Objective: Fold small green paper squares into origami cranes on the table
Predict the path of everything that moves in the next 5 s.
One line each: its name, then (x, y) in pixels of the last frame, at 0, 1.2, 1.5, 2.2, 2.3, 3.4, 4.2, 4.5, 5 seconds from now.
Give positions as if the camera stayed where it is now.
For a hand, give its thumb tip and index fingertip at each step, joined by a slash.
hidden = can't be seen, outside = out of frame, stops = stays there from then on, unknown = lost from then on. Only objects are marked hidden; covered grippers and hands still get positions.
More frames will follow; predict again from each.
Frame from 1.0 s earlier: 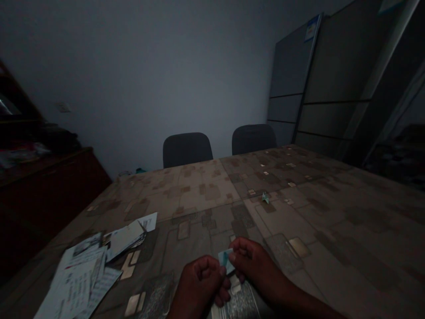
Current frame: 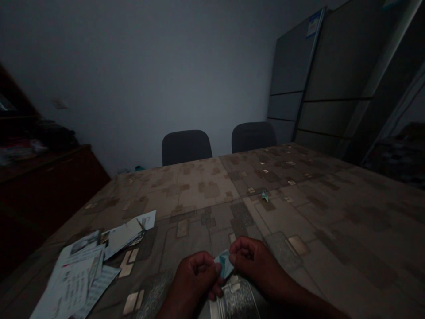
left hand: (225, 262)/(216, 275) (224, 262)/(218, 279) (223, 261)/(217, 277) (222, 260)/(216, 273) (223, 263)/(218, 274) (229, 263)/(221, 276) (227, 264)/(220, 279) (234, 274)/(220, 283) (228, 272)/(218, 278)
right hand: (229, 258)/(233, 260) (223, 269)/(229, 269) (225, 270)/(229, 273) (232, 267)/(224, 255) (231, 269)/(225, 258) (232, 274)/(226, 272) (231, 274)/(227, 274) (235, 276)/(229, 273) (232, 271)/(232, 254)

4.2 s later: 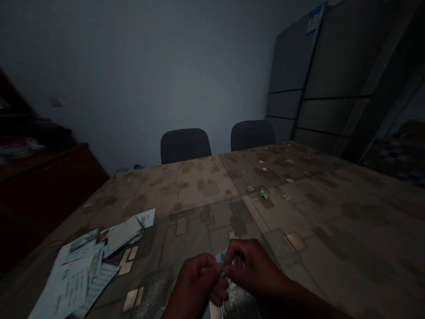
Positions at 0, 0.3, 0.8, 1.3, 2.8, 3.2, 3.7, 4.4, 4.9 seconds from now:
left hand: (227, 261)/(220, 275) (233, 270)/(219, 279) (227, 268)/(217, 275) (230, 265)/(218, 274) (226, 256)/(223, 266) (227, 260)/(217, 272) (225, 255)/(220, 269) (221, 253)/(217, 269) (218, 247)/(213, 260)
right hand: (230, 270)/(226, 270) (234, 273)/(228, 270) (231, 268)/(231, 251) (228, 268)/(228, 253) (227, 259)/(228, 261) (225, 253)/(228, 262) (225, 259)/(230, 265) (225, 257)/(227, 261) (222, 262)/(224, 257)

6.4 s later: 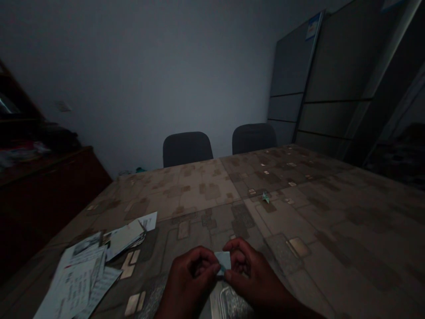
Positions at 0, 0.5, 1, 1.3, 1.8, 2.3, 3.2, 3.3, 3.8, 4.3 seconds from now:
left hand: (218, 266)/(217, 270) (217, 266)/(217, 273) (219, 259)/(218, 262) (219, 267)/(220, 272) (217, 266)/(220, 277) (216, 265)/(219, 271) (218, 261)/(216, 265) (218, 259)/(215, 265) (220, 260)/(218, 265) (220, 255)/(218, 267)
right hand: (227, 276)/(224, 257) (229, 273)/(225, 259) (227, 259)/(223, 248) (232, 260)/(222, 254) (233, 261)/(223, 264) (232, 265)/(230, 258) (232, 263)/(228, 258) (232, 263)/(228, 257) (228, 260)/(228, 261) (229, 260)/(227, 268)

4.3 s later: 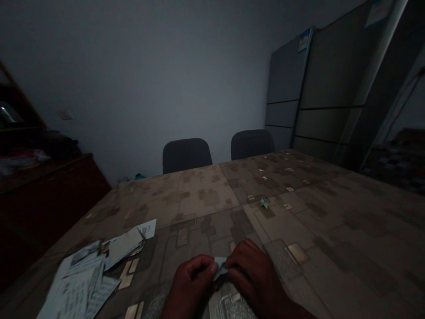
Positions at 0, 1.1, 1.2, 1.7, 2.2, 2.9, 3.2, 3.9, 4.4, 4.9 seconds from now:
left hand: (219, 262)/(218, 275) (225, 278)/(217, 253) (224, 273)/(215, 254) (221, 267)/(215, 264) (217, 268)/(210, 258) (217, 263)/(215, 259) (219, 267)/(215, 273) (226, 271)/(222, 286) (220, 267)/(220, 265) (222, 271)/(217, 272)
right hand: (228, 268)/(226, 275) (231, 266)/(230, 264) (230, 269)/(228, 266) (225, 277)/(228, 268) (222, 280)/(225, 265) (223, 269)/(226, 254) (221, 280)/(222, 259) (224, 278)/(224, 262) (230, 264)/(227, 259) (231, 258)/(228, 260)

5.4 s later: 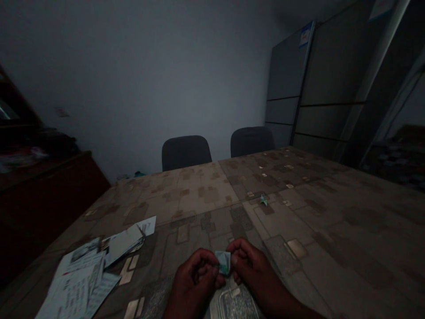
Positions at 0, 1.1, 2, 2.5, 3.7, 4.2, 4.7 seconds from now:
left hand: (222, 267)/(217, 268) (222, 264)/(217, 268) (219, 261)/(217, 264) (219, 262)/(217, 263) (224, 267)/(215, 262) (224, 267)/(216, 261) (226, 270)/(218, 285)
right hand: (229, 256)/(227, 260) (226, 262)/(226, 258) (227, 263)/(226, 258) (227, 264)/(226, 257) (224, 269)/(225, 263) (223, 269)/(229, 271) (221, 267)/(230, 270)

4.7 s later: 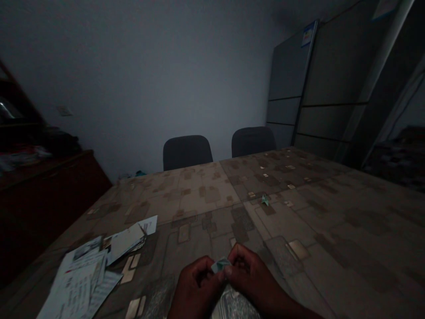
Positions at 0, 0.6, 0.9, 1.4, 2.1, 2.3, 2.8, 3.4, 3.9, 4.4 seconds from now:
left hand: (227, 270)/(219, 285) (229, 274)/(215, 292) (230, 274)/(219, 291) (224, 273)/(213, 291) (224, 277)/(217, 295) (222, 273)/(212, 291) (223, 268)/(216, 283) (225, 268)/(219, 274) (216, 259)/(217, 273) (220, 262)/(217, 278)
right hand: (222, 267)/(232, 270) (225, 264)/(232, 271) (227, 261)/(231, 267) (227, 264)/(232, 269) (228, 262)/(231, 269) (228, 264)/(232, 270) (227, 264)/(233, 272) (225, 262)/(231, 272) (224, 264)/(225, 267) (226, 259)/(226, 268)

